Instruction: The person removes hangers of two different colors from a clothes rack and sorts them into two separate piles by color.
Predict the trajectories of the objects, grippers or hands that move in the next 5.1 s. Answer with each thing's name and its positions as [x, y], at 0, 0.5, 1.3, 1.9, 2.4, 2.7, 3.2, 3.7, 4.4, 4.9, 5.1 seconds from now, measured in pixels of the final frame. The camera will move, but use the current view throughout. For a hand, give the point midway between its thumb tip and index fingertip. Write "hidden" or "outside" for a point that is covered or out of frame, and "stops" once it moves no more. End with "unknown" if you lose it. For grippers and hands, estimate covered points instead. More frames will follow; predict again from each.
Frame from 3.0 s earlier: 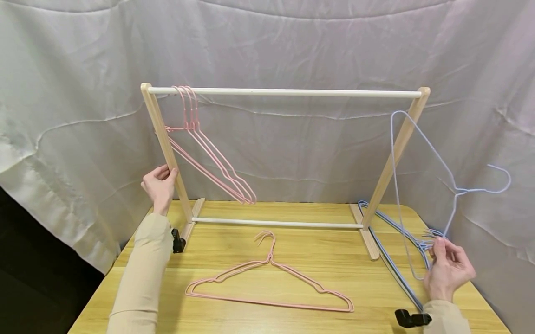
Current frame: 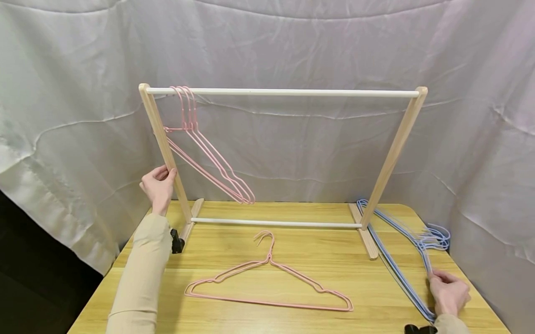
pink wire hanger: [196, 128] [196, 128] [196, 128] [196, 128] [196, 128] [196, 128] [196, 129] [198, 128] [206, 121] [226, 123] [232, 125]
right hand: [431, 270] [429, 262] [371, 211] [316, 184] [266, 171] [244, 166] [224, 165] [228, 162] [236, 156] [256, 161] [262, 164]

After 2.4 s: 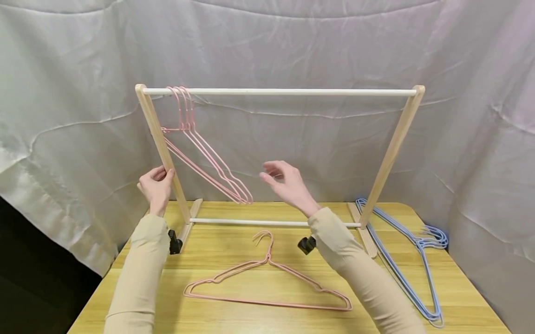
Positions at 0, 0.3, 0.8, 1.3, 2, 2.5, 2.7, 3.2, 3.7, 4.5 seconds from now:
pink wire hanger: [194, 129] [194, 129] [193, 129] [196, 129] [203, 121] [224, 123] [229, 125] [245, 136] [262, 154] [273, 191]
right hand: [264, 171] [242, 166] [222, 166] [226, 162] [233, 156] [253, 161] [259, 164] [273, 177] [288, 191] [304, 222]

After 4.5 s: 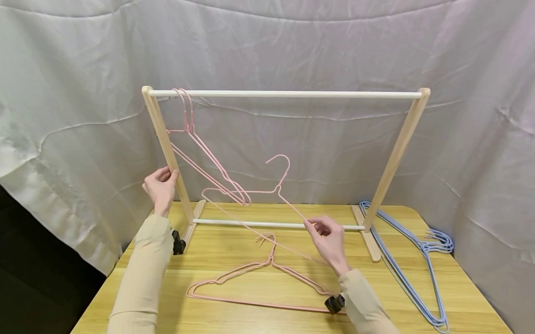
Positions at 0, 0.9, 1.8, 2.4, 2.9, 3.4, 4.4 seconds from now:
pink wire hanger: [277, 192] [274, 230] [271, 253] [271, 258] stops
right hand: [307, 224] [310, 254] [305, 271] [305, 275] [305, 276] [304, 273] [256, 182]

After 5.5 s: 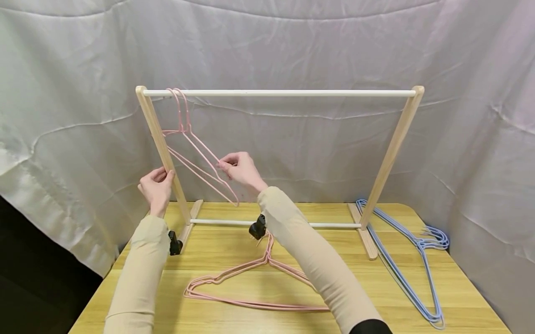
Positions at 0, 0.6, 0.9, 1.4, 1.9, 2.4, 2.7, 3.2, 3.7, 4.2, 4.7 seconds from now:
pink wire hanger: [190, 131] [195, 125] [200, 123] [208, 123] [225, 129] [243, 148] [253, 161] [262, 184] [264, 203] [263, 223] [260, 237]
right hand: [219, 166] [224, 158] [228, 158] [237, 160] [253, 169] [270, 187] [279, 200] [289, 221] [292, 236] [293, 250] [293, 262]

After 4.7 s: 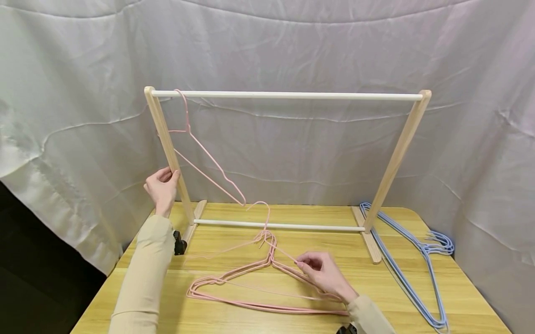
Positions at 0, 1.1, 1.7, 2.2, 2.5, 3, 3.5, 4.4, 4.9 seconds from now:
pink wire hanger: [264, 238] [269, 255] stops
right hand: [297, 264] [300, 278] [300, 278] [302, 280] [302, 281] [300, 278] [276, 221] [219, 170] [220, 169]

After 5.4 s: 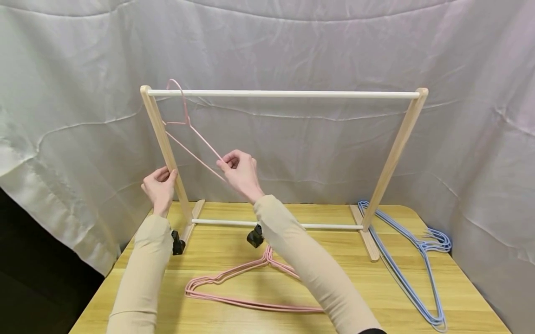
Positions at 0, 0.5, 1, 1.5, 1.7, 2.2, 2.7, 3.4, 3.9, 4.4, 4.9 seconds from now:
pink wire hanger: [189, 124] [196, 126] [214, 138] [231, 154] [238, 160] [249, 177] [260, 194] [266, 225] [265, 242] [266, 253] [268, 256]
right hand: [222, 163] [231, 168] [249, 183] [264, 200] [270, 206] [283, 219] [298, 232] [305, 256] [305, 270] [305, 278] [305, 280]

